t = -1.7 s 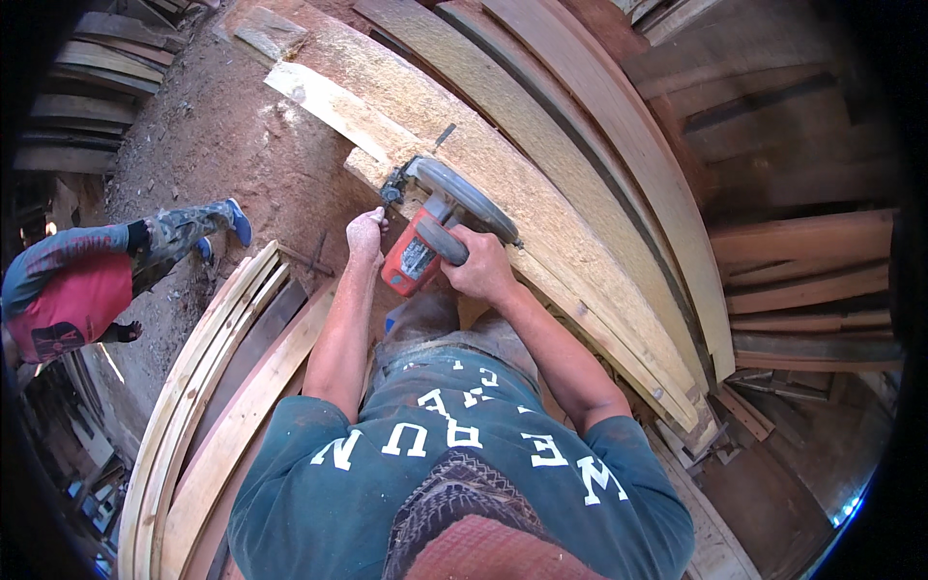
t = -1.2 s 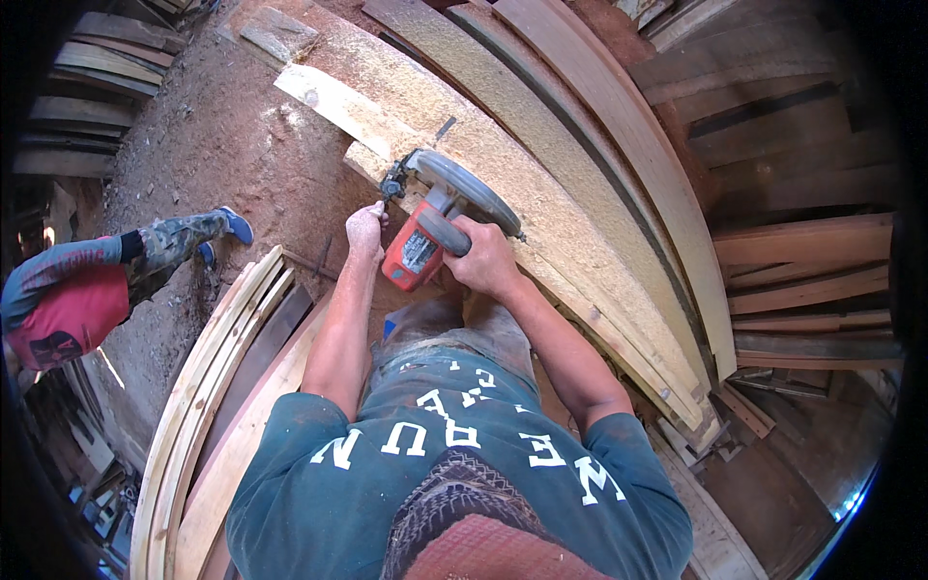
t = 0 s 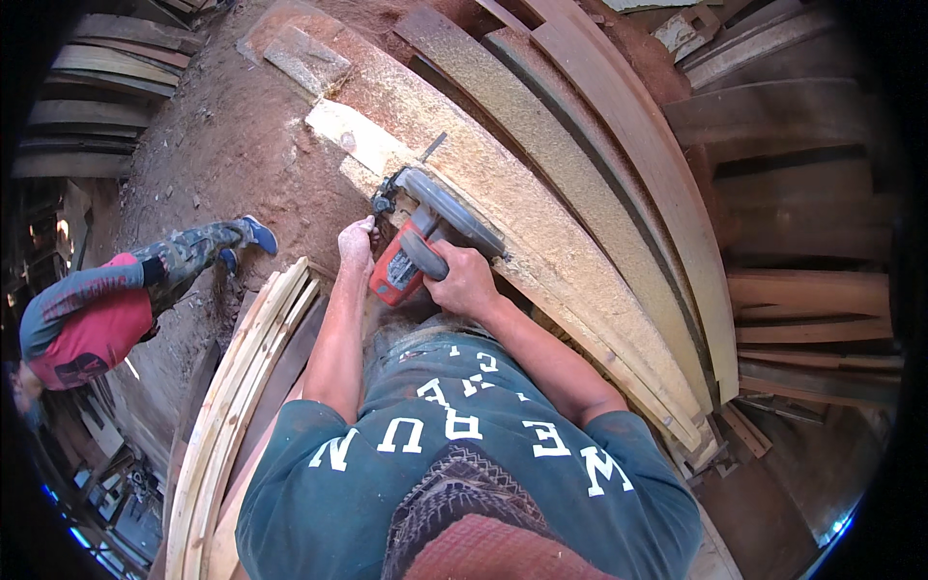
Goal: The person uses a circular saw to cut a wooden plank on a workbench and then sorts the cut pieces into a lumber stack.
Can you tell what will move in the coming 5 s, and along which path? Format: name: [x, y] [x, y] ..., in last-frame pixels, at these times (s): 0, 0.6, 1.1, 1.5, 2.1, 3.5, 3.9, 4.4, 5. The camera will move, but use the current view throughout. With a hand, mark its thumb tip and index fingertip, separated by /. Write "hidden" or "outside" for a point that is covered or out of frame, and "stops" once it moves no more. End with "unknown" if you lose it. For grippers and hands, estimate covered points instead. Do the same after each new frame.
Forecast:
red circular saw: [423, 232] [388, 208] [355, 179] [339, 152] [335, 136] [305, 108] [470, 2] [682, 243] [612, 446]
left hand: [370, 215]/[374, 219] [352, 200]/[356, 202] [336, 188]/[339, 190] [319, 177]/[323, 178] [300, 159]/[301, 165] [265, 136]/[283, 137] [386, 157]/[371, 131] [387, 155]/[404, 137] [404, 122]/[446, 76]
right hand: [425, 274]/[427, 253] [403, 252]/[403, 234] [376, 231]/[375, 211] [355, 213]/[358, 193] [329, 195]/[336, 181] [300, 159]/[304, 143] [424, 136]/[430, 112] [657, 268]/[664, 261] [586, 458]/[592, 460]

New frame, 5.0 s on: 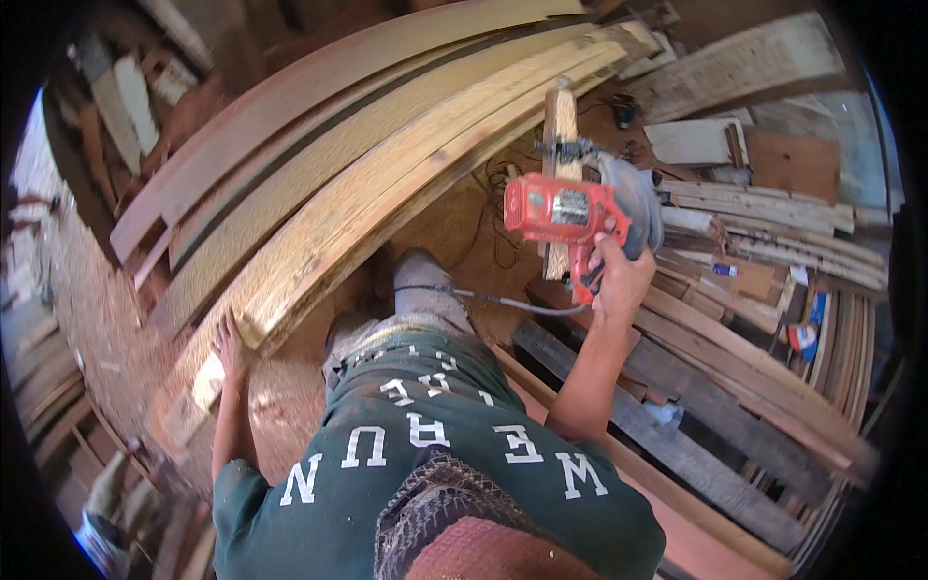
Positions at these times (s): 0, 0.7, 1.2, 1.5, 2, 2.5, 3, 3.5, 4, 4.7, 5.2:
red circular saw: [584, 210] [623, 250] [659, 210] [657, 179] [605, 153] [604, 148] [574, 156] [587, 140] stops
pale plank with lengthwise kerf: [413, 171] [413, 171] [413, 171] [413, 171] [413, 171] [413, 171] [413, 171] [413, 171] [413, 171] [413, 171] [460, 162]
left hand: [266, 344]/[226, 308] [420, 165]/[396, 121] [422, 164]/[403, 109] [413, 169]/[393, 121] [467, 120]/[445, 68] [491, 116]/[443, 60] [425, 133]/[391, 120] [488, 137]/[460, 80] [533, 125]/[509, 85] [484, 315]/[467, 331] [388, 180]/[382, 172]
right hand: [602, 232]/[609, 222] [627, 262]/[630, 260] [669, 218]/[670, 215] [668, 184]/[669, 183] [597, 158]/[598, 160] [587, 163]/[584, 156] [549, 173]/[551, 169] [546, 183]/[544, 180] [583, 162]/[571, 151] [504, 133]/[464, 104] [532, 102]/[496, 76]

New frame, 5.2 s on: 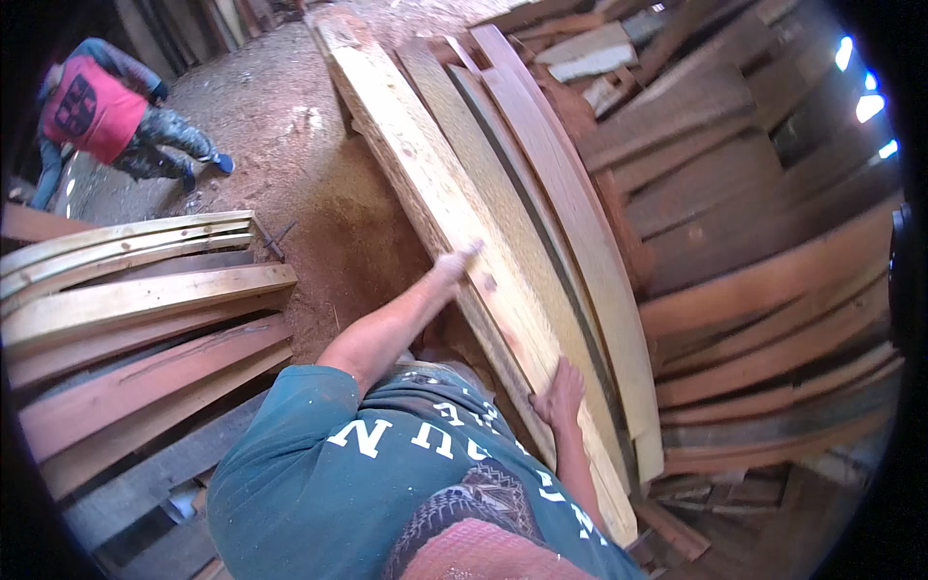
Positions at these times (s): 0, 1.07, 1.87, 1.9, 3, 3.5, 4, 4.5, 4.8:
pale plank with lengthwise kerf: [490, 275] [467, 105] [185, 71] [176, 68] [64, 152] [51, 200] [48, 229] [53, 249] [60, 245]
bundle of narrow pale boards: [116, 249] [116, 249] [116, 249] [116, 249] [116, 249] [116, 249] [116, 249] [70, 288] [76, 279]
left hand: [479, 239]/[485, 244] [422, 177]/[374, 147] [226, 105]/[210, 83] [220, 114]/[202, 90] [350, 320]/[346, 331] [342, 290]/[345, 298] [93, 305]/[99, 333] [67, 245]/[69, 307] [68, 256]/[78, 310]
right hand: [534, 396]/[564, 360] [487, 98]/[447, 73] [197, 103]/[189, 29] [189, 116]/[179, 41] [73, 168]/[51, 153] [68, 208]/[44, 213] [87, 226]/[53, 219] [62, 227]/[75, 251] [66, 225]/[83, 250]

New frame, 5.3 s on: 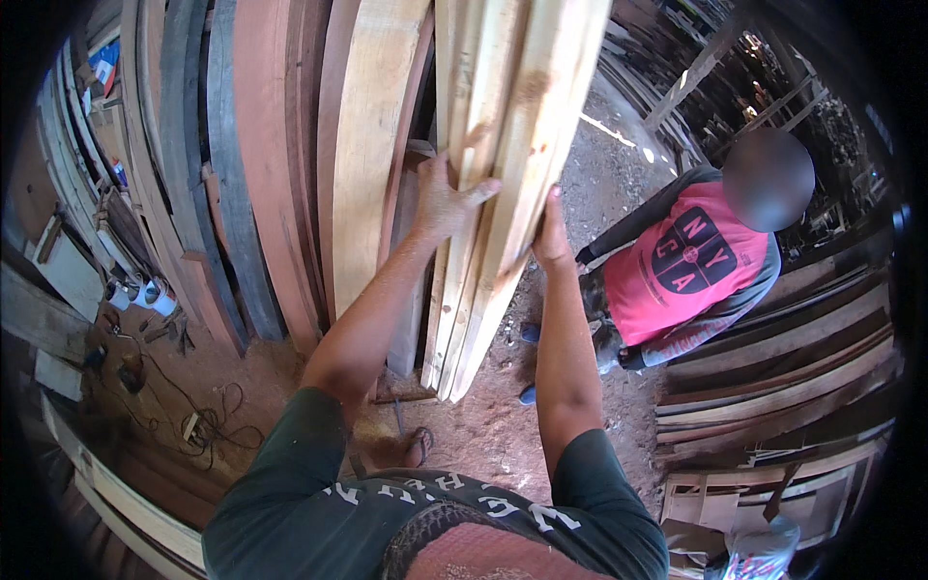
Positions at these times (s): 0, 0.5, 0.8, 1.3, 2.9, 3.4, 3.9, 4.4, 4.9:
pale plank with lengthwise kerf: [528, 167] [526, 151] [508, 156] [505, 143] hidden hidden hidden hidden hidden
bundle of narrow pale boards: [481, 167] [480, 149] [469, 154] [402, 290] stops
wide pale plank with knots: [368, 145] [368, 145] [368, 145] [357, 149] [258, 214] [303, 193] [326, 493] [305, 561] [303, 500]
left hand: [504, 188]/[453, 153] [474, 160]/[417, 142] [481, 157]/[436, 130] [391, 130]/[335, 71] [189, 144]/[218, 139] unknown
right hand: [554, 186]/[526, 181] [544, 179]/[520, 177] [535, 172]/[505, 173] [462, 152]/[550, 108] [309, 344]/[331, 303] [267, 330]/[299, 319] [252, 483]/[274, 502] [184, 505]/[196, 528] [171, 429]/[183, 479]

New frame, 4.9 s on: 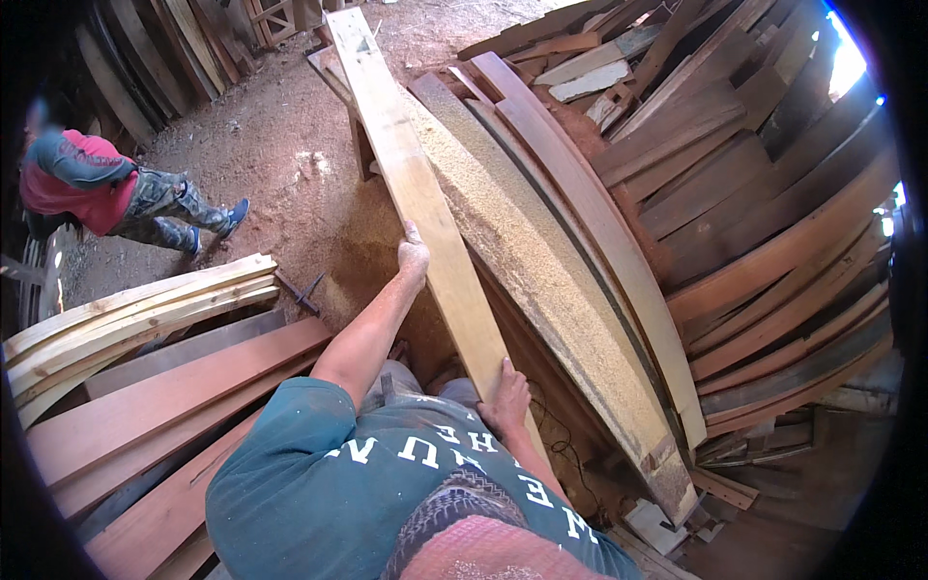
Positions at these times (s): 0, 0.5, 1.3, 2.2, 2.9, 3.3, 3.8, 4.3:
wide pale plank with knots: [442, 261] [515, 304] [502, 285] [502, 285] [502, 285] [500, 331] [486, 341] [494, 339]
left hand: [408, 222]/[420, 240] [502, 288]/[513, 301] [731, 442]/[759, 420] [426, 314]/[439, 303] [576, 342]/[579, 328] [588, 366]/[597, 353] [580, 383]/[579, 373] [584, 386]/[582, 380]
right hand: [482, 405]/[510, 360] [577, 434]/[595, 387] [567, 376]/[580, 348] [386, 443]/[386, 443] [593, 454]/[598, 458] [620, 443]/[617, 447] [603, 448]/[600, 450] [603, 446]/[602, 448]

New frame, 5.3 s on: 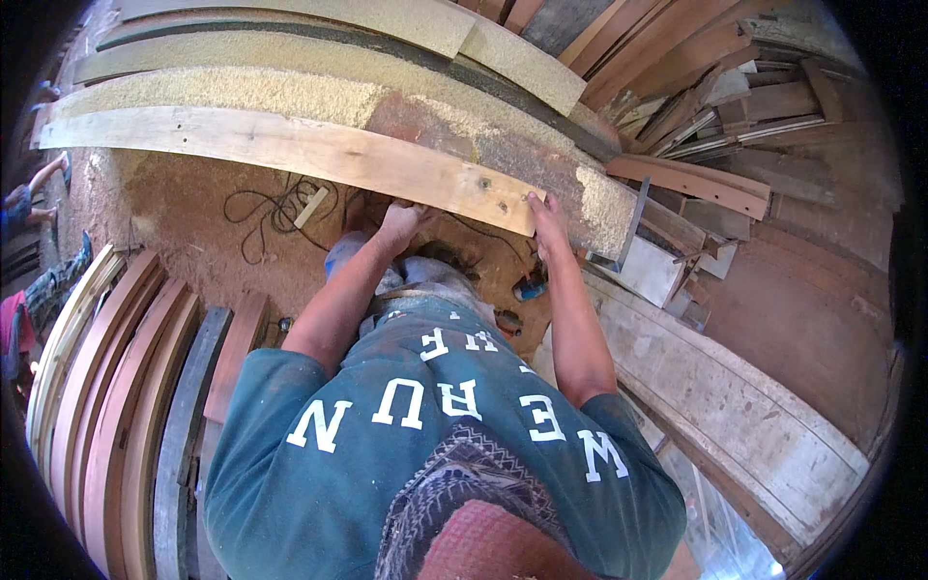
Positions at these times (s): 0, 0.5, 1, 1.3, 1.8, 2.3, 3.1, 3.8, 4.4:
red circular saw: [437, 261] [437, 261] [437, 261] [437, 261] [437, 261] [437, 261] [448, 266] [478, 333] [524, 308]
wide pale plank with knots: [312, 148] [299, 137] [296, 134] [282, 143] [310, 120] stops
left hand: [429, 199]/[433, 193] [461, 204]/[465, 193] [407, 215]/[411, 204] [323, 263]/[315, 257] [291, 315]/[302, 327] [285, 303]/[273, 283] [279, 352]/[255, 321] [334, 284]/[327, 275] [472, 169]/[475, 172]
right hand: [530, 194]/[535, 194] [539, 187]/[547, 184] [552, 195]/[554, 188] [551, 190]/[550, 187] [478, 288]/[497, 285] [380, 329]/[387, 331] [401, 254]/[411, 245] [486, 323]/[491, 324] [521, 330]/[522, 309]

